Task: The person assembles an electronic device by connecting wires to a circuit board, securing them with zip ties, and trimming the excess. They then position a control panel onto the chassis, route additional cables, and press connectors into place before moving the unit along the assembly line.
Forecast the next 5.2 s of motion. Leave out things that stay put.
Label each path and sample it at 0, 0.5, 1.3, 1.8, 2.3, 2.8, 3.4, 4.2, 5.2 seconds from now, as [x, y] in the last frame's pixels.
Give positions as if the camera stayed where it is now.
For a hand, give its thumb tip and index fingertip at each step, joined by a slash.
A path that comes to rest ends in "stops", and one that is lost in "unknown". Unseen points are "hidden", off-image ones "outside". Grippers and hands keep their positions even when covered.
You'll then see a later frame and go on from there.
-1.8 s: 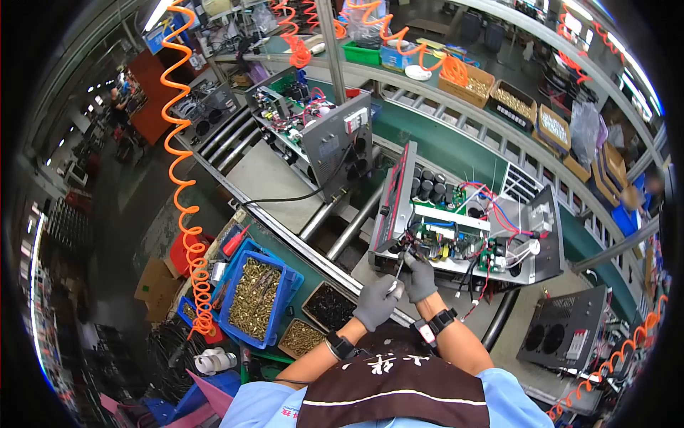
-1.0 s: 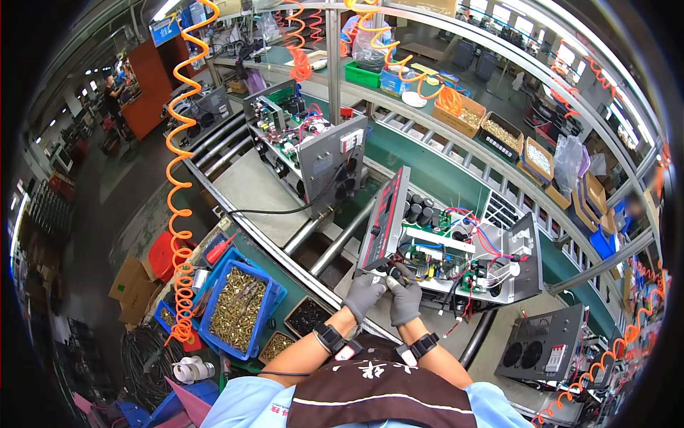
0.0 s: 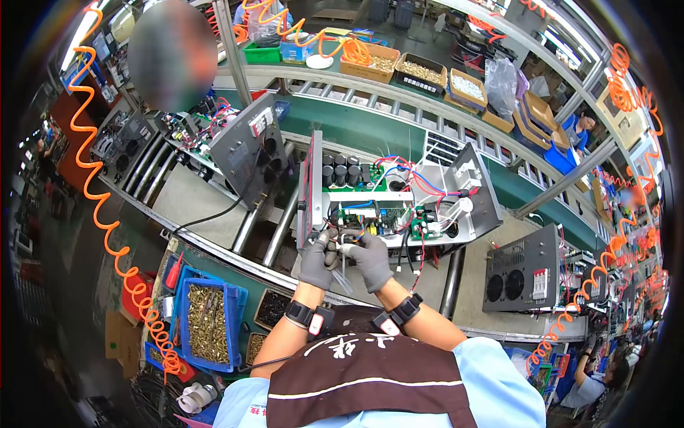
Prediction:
bunch of white zip ties: [339, 274] [342, 273] [335, 279] [328, 279] [330, 258] [333, 264] [344, 267] [359, 265] [362, 290]
white zip tie: [343, 250] [339, 253] [349, 240] [343, 234] [348, 233] [349, 236] [340, 224] [343, 210] hidden
left hand: [327, 231]/[339, 234] [326, 235]/[334, 234] [331, 233]/[345, 237] [332, 240]/[345, 243] [336, 239]/[344, 244] [332, 235]/[348, 238] [326, 225]/[343, 232] [328, 222]/[339, 219] [356, 253]/[366, 250]
right hand: [345, 248]/[342, 234] [341, 249]/[337, 235] [365, 236]/[371, 234] [359, 232]/[353, 220] [363, 225]/[358, 216] [364, 227]/[360, 217] [349, 228]/[356, 220] [352, 210]/[368, 211] [384, 251]/[390, 245]

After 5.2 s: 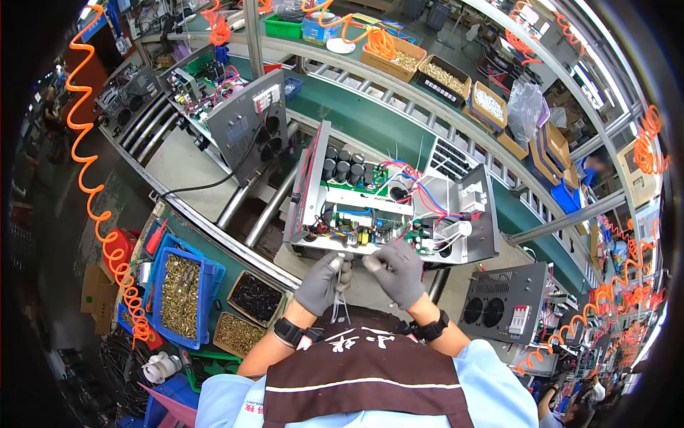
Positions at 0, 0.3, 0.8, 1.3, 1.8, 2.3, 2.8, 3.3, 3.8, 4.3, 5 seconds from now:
bunch of white zip ties: [339, 297] [348, 294] [348, 293] [340, 303] [339, 312] [340, 272] [340, 285] [347, 276] [347, 264] [352, 265] [349, 253]
white zip tie: hidden hidden [346, 279] [365, 279] [372, 254] [359, 259] [384, 224] [384, 189] [372, 188] [376, 190] [370, 191]
left hand: [339, 259]/[350, 257] [335, 256]/[345, 253] [331, 260]/[341, 258] [337, 260]/[347, 261] [349, 271]/[355, 281] [347, 265]/[348, 268] [338, 245]/[344, 237] [331, 232]/[331, 215] [329, 211]/[334, 217] [333, 216]/[334, 217] [325, 209]/[332, 218]
right hand: [368, 263]/[376, 259] [348, 283]/[359, 279] [348, 272]/[347, 273] [381, 254]/[378, 256] [386, 238]/[385, 244] [368, 252]/[366, 251] [395, 224]/[390, 223] [375, 197]/[373, 195] [359, 196]/[358, 194] [360, 197]/[362, 197] [355, 199]/[360, 200]

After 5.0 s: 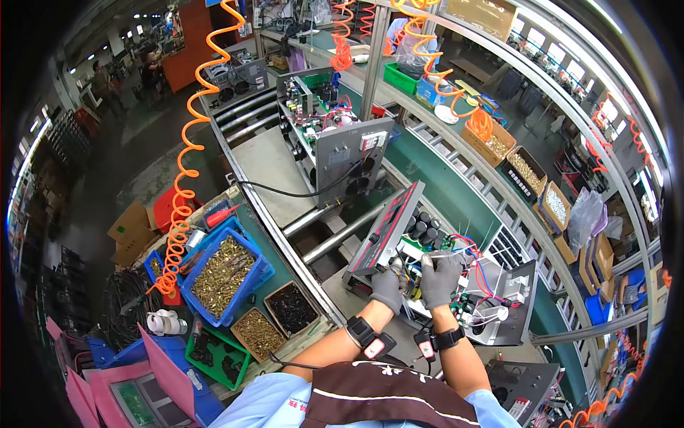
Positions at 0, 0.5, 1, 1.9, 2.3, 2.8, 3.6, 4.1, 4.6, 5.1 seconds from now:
bunch of white zip ties: [402, 301] [406, 305] [398, 317] [387, 263] [383, 275] [385, 291] [385, 282] [387, 291] [386, 291] [383, 271]
white zip tie: [440, 255] [435, 258] [420, 263] [410, 263] [411, 267] [408, 265] stops
left hand: [397, 256]/[399, 266] [394, 256]/[401, 267] [388, 264]/[390, 271] [399, 261]/[399, 259] stops
right hand: [426, 257]/[430, 259] [424, 261]/[428, 262] [417, 269]/[415, 262] [420, 264]/[415, 257] [424, 266]/[415, 260] [418, 266]/[412, 262] [413, 267]/[408, 259] [416, 269]/[404, 258] [413, 267]/[403, 258] [411, 266]/[403, 254]

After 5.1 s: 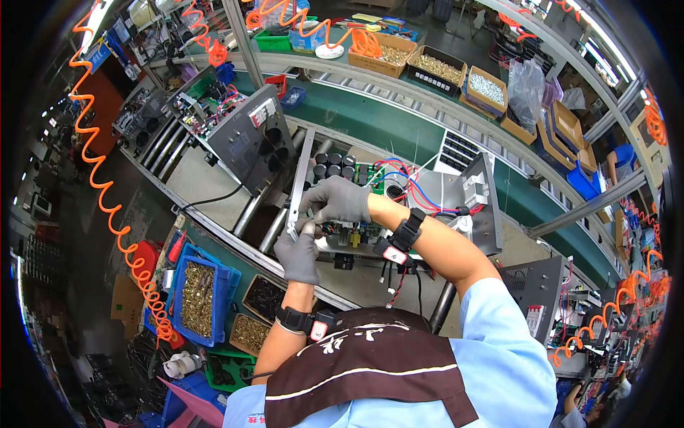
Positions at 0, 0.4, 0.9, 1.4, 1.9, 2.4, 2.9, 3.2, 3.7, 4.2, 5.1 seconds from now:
bunch of white zip ties: [296, 235] [294, 219] [281, 213] [302, 241] [304, 243] [304, 240] [315, 254] [318, 251] [275, 228] [306, 266] [325, 289]
white zip tie: [313, 218] [307, 211] [304, 208] [307, 210] [310, 217] [310, 213] [312, 213] [311, 212] [297, 220] hidden hidden
white zip tie: hidden hidden hidden hidden hidden hidden hidden hidden hidden [312, 257] [360, 187]
left hand: [310, 224]/[311, 220] [299, 211]/[298, 209] [296, 203]/[301, 203] [292, 204]/[298, 205] [286, 199]/[291, 202] [287, 196]/[294, 199] [300, 208]/[308, 211] [300, 210]/[306, 210] [268, 216]/[284, 210] [306, 259]/[323, 270] [303, 248]/[311, 245]
right hand: [319, 219]/[307, 211] [315, 213]/[312, 206] [319, 214]/[317, 205] [317, 215]/[312, 205] [332, 238]/[327, 220] [329, 227]/[329, 209] [322, 218]/[328, 212] [318, 217]/[319, 210] [324, 225]/[316, 206] [317, 252]/[317, 245] [382, 155]/[376, 159]

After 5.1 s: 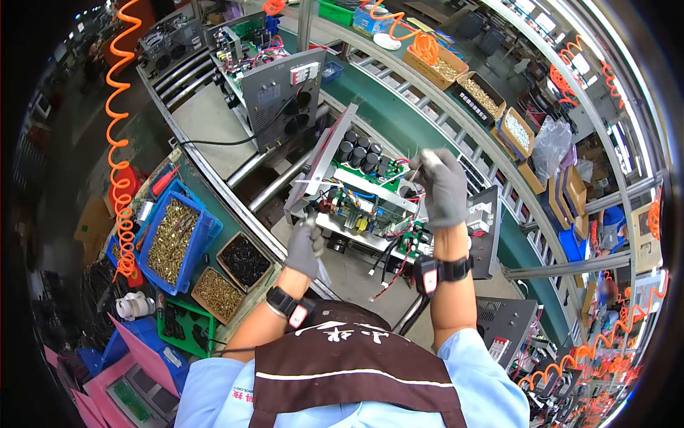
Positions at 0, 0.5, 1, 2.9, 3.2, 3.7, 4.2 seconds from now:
bunch of white zip ties: [318, 265] [332, 232] hidden [339, 255] [340, 249] [339, 238] [346, 239]
white zip tie: [399, 175] [314, 189] hidden hidden hidden hidden hidden
left hand: [309, 218]/[317, 217] [311, 198]/[319, 199] [329, 223]/[322, 196] [336, 215]/[342, 213] [326, 209]/[335, 216] [314, 197]/[321, 205] [312, 201]/[317, 214]
right hand: [431, 154]/[424, 155] [333, 179]/[332, 173] [330, 191]/[333, 177] [225, 79]/[233, 71] [339, 106]/[333, 110] [357, 218]/[344, 209] [386, 164]/[376, 161]

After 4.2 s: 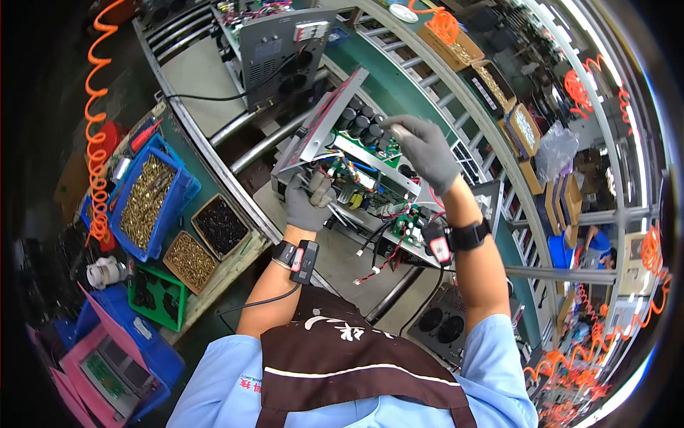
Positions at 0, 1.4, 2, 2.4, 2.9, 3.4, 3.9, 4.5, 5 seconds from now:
white zip tie: hidden hidden hidden hidden [357, 121] [350, 133] [358, 127] [347, 136] [345, 134]
left hand: [303, 165]/[307, 180] [315, 180]/[318, 186] [316, 179]/[315, 189] [309, 174]/[319, 177] [309, 175]/[320, 177] [310, 173]/[319, 177] [310, 171]/[313, 179] [309, 172]/[316, 181] [304, 173]/[314, 182]
right hand: [395, 133]/[382, 128] [340, 162]/[343, 164] [354, 134]/[347, 145] [395, 86]/[390, 83] [368, 95]/[364, 89] [364, 100]/[361, 97] [383, 98]/[382, 94] [360, 112]/[357, 110] [358, 122]/[353, 119]

